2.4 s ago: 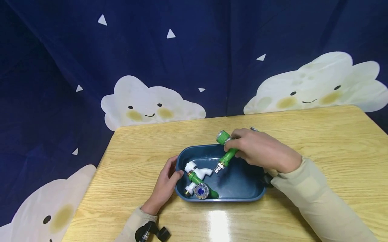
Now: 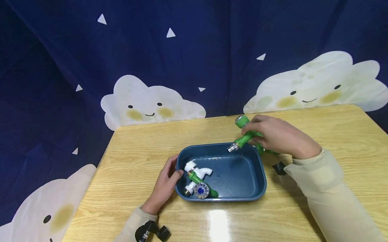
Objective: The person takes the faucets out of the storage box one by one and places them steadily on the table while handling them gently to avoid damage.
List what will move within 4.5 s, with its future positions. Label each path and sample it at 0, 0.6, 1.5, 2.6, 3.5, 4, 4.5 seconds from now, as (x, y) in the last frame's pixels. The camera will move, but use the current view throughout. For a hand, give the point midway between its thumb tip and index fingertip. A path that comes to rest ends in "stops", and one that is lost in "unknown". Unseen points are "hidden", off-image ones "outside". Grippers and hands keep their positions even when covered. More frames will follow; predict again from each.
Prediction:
green faucet with silver nozzle: (246, 136) (249, 134) (254, 131) (259, 129) (264, 127) (267, 126) (271, 125)
right hand: (248, 140) (250, 137) (256, 134) (261, 132) (266, 130) (268, 129) (271, 128)

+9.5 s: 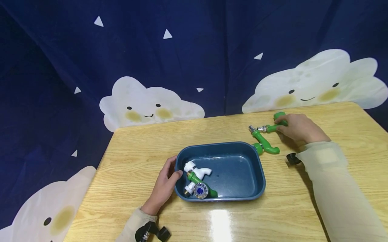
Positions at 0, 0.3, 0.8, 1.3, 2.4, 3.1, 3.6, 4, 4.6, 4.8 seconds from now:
right hand: (277, 127) (277, 126) (276, 124) (275, 122) (266, 117) (254, 122) (247, 126) (241, 129) (231, 139) (228, 144)

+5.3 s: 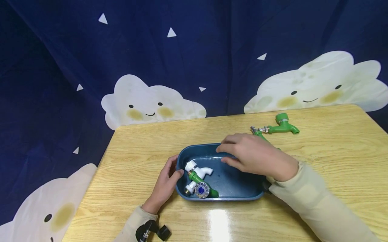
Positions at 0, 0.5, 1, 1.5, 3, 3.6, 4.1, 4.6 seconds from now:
right hand: (222, 156) (218, 163) (213, 170) (210, 179) (208, 185) (205, 188) stops

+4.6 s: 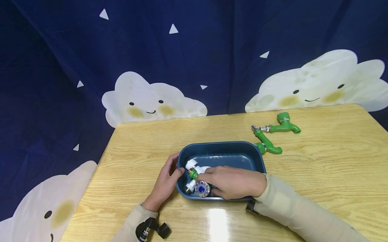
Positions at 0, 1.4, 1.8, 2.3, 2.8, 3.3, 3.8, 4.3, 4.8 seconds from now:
green faucet with brass thread and chrome-blue knob: (203, 185) (204, 185) (204, 184) (206, 184) (206, 184) (208, 182) (212, 180) (216, 179) (221, 177)
right hand: (206, 187) (206, 186) (207, 186) (207, 185) (207, 185) (209, 181) (213, 179) (217, 178) (221, 177)

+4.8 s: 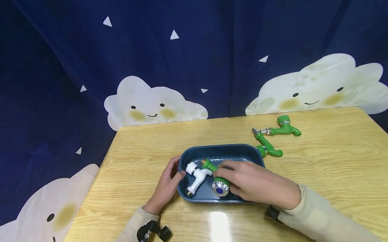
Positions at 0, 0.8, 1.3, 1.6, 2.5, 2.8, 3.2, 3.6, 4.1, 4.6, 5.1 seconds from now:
green faucet with brass thread and chrome-blue knob: (221, 179) (229, 169) (233, 166) (236, 160) (244, 152) (247, 149) (250, 146) (253, 142) (256, 139) (260, 138) (263, 137)
right hand: (222, 179) (232, 171) (235, 167) (237, 165) (246, 156) (249, 154) (252, 149) (254, 146) (257, 144) (259, 143) (262, 141)

